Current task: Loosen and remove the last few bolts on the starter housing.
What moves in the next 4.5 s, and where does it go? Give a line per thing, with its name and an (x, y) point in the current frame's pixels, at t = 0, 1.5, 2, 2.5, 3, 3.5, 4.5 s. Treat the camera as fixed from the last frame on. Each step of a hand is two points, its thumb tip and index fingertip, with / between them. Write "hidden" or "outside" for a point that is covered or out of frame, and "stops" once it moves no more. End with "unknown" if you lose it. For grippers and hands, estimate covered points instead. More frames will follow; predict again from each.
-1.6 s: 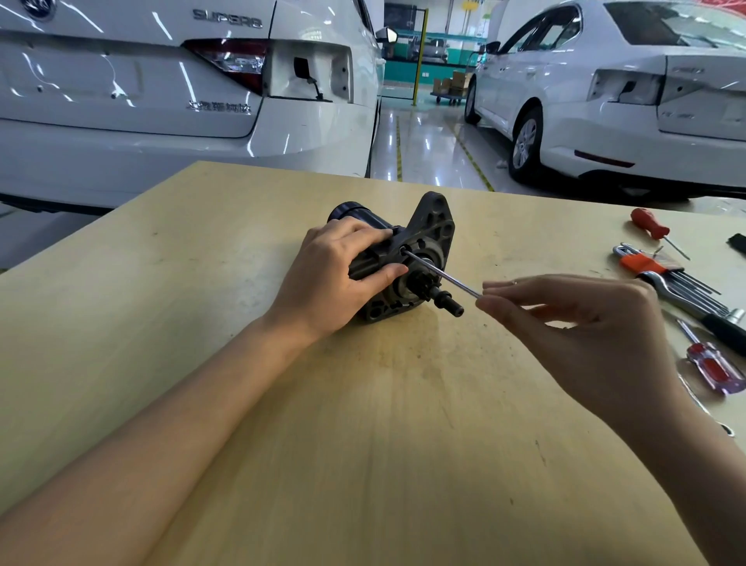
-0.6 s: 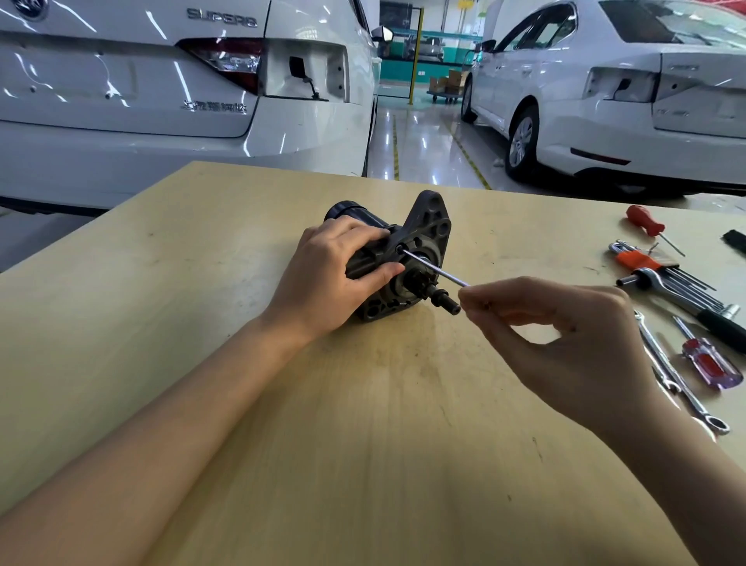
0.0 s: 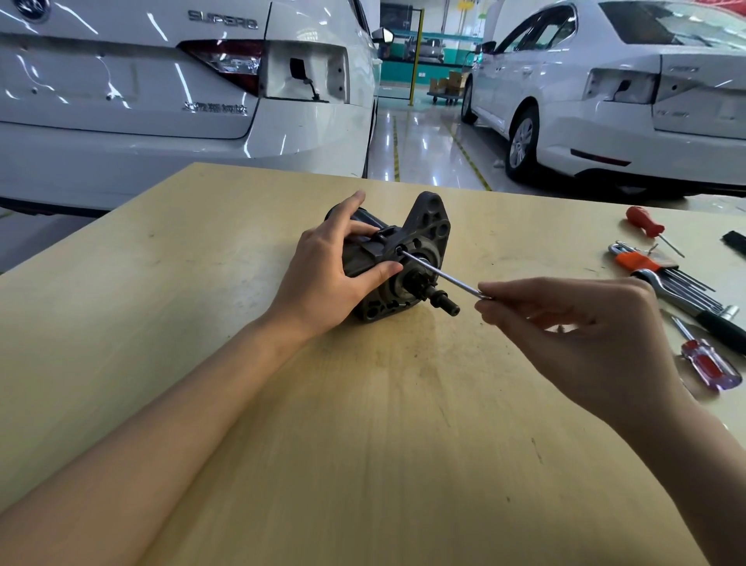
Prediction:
right hand: (484, 306)/(483, 285) (489, 294)/(486, 279) (492, 294)/(491, 269) (481, 300)/(476, 286) (494, 290)/(493, 274) (491, 287)/(498, 246) (486, 297)/(484, 280)

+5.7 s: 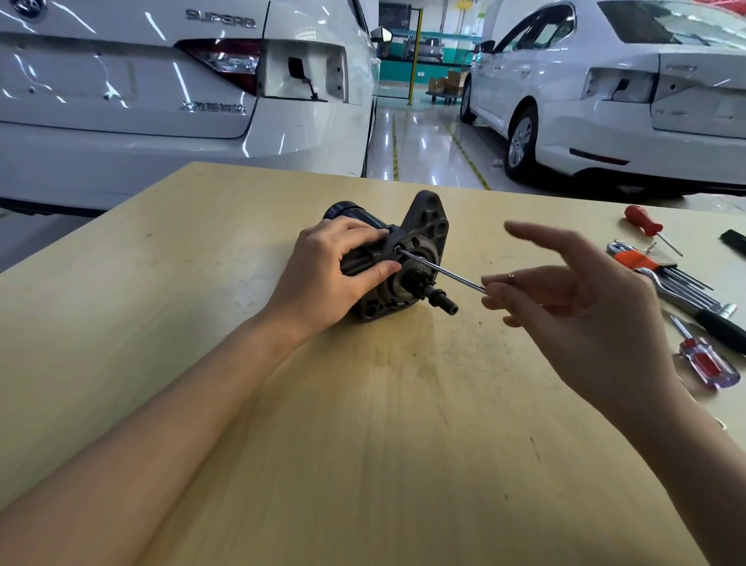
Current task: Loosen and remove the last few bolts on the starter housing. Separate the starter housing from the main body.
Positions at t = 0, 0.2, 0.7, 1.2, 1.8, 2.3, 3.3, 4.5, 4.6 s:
silver hex key: (451, 274) (450, 269) (451, 263) (452, 266) (465, 271) (506, 320) hidden hidden hidden
black starter motor body: (351, 219) (351, 219) (351, 219) (352, 219) (351, 219) (353, 217) (355, 217) (364, 233) (365, 233)
grey cast starter housing: (401, 258) (401, 258) (402, 259) (402, 258) (402, 258) (403, 258) (405, 260) (383, 274) (383, 275)
small housing bolt: hidden hidden hidden hidden (401, 250) (401, 250) (553, 356) hidden hidden
left hand: (394, 265)/(386, 234) (395, 265)/(387, 236) (398, 265)/(388, 236) (398, 265)/(386, 240) (400, 264)/(388, 238) (399, 264)/(389, 235) (398, 268)/(390, 238) (342, 232)/(341, 295) (358, 232)/(356, 289)
right hand: (491, 289)/(495, 253) (496, 284)/(497, 264) (489, 286)/(487, 265) (494, 286)/(491, 272) (523, 256)/(533, 243) (440, 257)/(447, 264) (548, 343)/(566, 350) (442, 218)/(432, 261) (421, 203)/(411, 257)

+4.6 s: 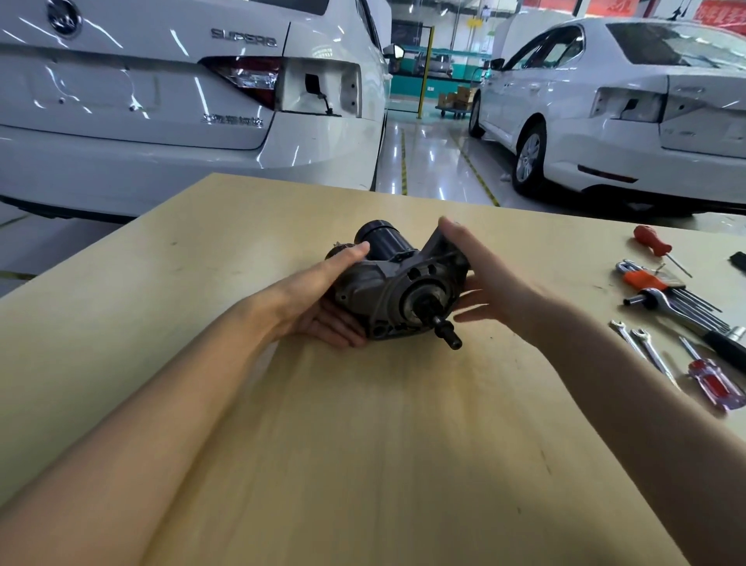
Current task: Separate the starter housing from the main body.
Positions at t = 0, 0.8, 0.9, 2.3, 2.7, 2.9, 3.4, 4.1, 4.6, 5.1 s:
black starter motor body: (382, 249) (408, 236) (410, 228) (323, 205) (358, 196) (384, 194) (414, 240) (520, 234) (479, 271) (438, 313)
grey cast starter housing: (404, 292) (422, 297) (424, 295) (439, 339) (378, 311) (373, 304) (294, 273) stops
left hand: (376, 248)/(371, 301) (392, 265)/(384, 257) (390, 265)/(384, 257) (293, 209)/(306, 204) (320, 202)/(340, 204) (348, 205)/(355, 213) (386, 247)/(391, 256) (455, 305)/(462, 258) (419, 323)/(420, 269) (410, 343)/(406, 263)
right hand: (438, 223)/(426, 273) (464, 286)/(435, 270) (467, 290)/(438, 255) (472, 343)/(453, 289) (390, 333)/(395, 298) (342, 324)/(355, 294) (467, 217)/(415, 246) (559, 193)/(507, 191) (448, 321)/(477, 234) (427, 357)/(446, 267)

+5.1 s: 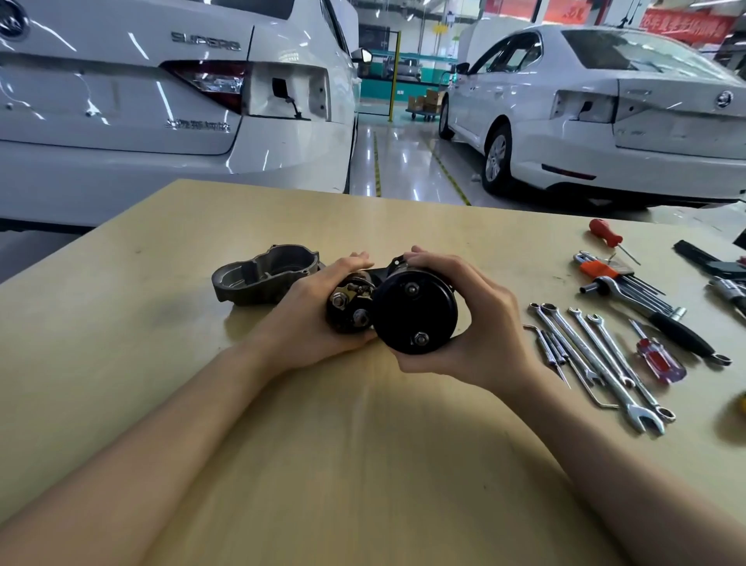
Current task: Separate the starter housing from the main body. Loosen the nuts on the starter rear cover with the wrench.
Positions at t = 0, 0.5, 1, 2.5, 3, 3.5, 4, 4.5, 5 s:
silver combination wrench: (618, 362) (618, 362) (618, 362) (618, 362) (618, 362) (618, 362) (618, 362) (626, 364) (579, 261)
left hand: (380, 338)/(373, 261) (419, 324)/(397, 252) (396, 325)/(397, 262) (436, 344)/(395, 261) (427, 340)/(404, 265) (428, 347)/(398, 263) stops
right hand: (395, 350)/(409, 262) (393, 340)/(427, 254) (376, 352)/(406, 255) (412, 351)/(420, 256) (416, 354)/(422, 251) (571, 319)/(576, 317) (617, 334)/(635, 330) (601, 336)/(623, 335) (590, 226)/(573, 225)

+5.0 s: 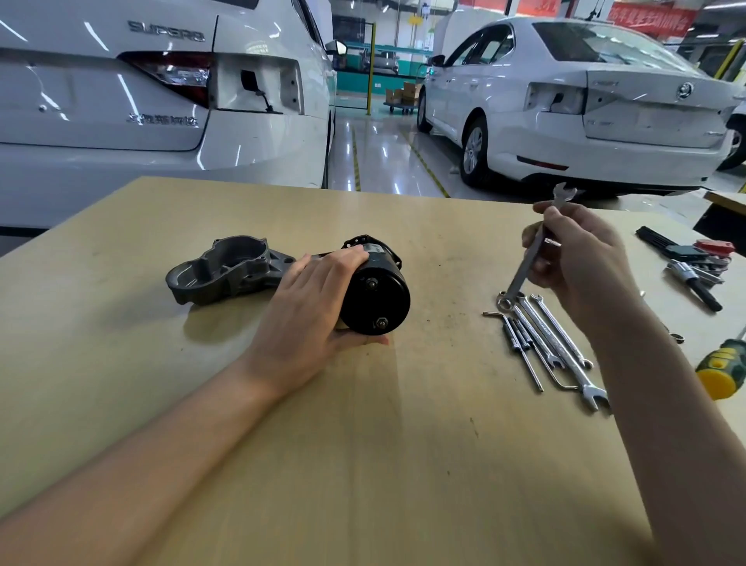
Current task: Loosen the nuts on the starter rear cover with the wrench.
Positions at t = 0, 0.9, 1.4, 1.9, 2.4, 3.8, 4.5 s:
black starter motor body: (374, 293) (374, 292) (371, 291) (372, 291) (370, 291) (369, 292) (363, 309)
silver combination wrench: (534, 247) (429, 296) (441, 297) (444, 218) (432, 258) (424, 264) (260, 259)
left hand: (395, 335)/(362, 255) (394, 334)/(362, 255) (392, 334)/(362, 253) (392, 338)/(364, 251) (393, 339)/(367, 251) (393, 339)/(368, 249) (388, 337)/(359, 275)
right hand: (549, 213)/(533, 213) (420, 259)/(395, 254) (422, 259)/(407, 234) (437, 230)/(415, 242) (420, 256)/(404, 259) (429, 257)/(420, 267) (303, 259)/(302, 269)

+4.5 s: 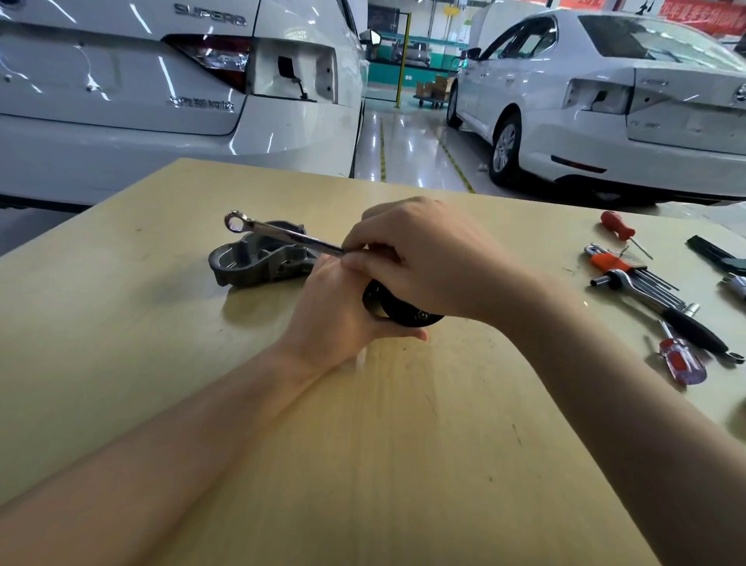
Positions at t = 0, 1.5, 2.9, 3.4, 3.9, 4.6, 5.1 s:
black starter motor body: (403, 303) (411, 293) stops
silver combination wrench: (321, 245) (388, 191) (527, 184) (524, 261) (526, 247) (494, 199) (358, 187)
left hand: (429, 334)/(401, 269) (429, 338)/(404, 258) (431, 339)/(409, 245) (429, 337)/(409, 244) (430, 338)/(409, 245) (429, 338)/(410, 245) (431, 337)/(405, 258)
right hand: (351, 248)/(348, 259) (394, 220)/(385, 232) (478, 211)/(474, 226) (501, 251)/(492, 258) (504, 249)/(484, 253) (459, 218)/(448, 224) (370, 201)/(367, 228)

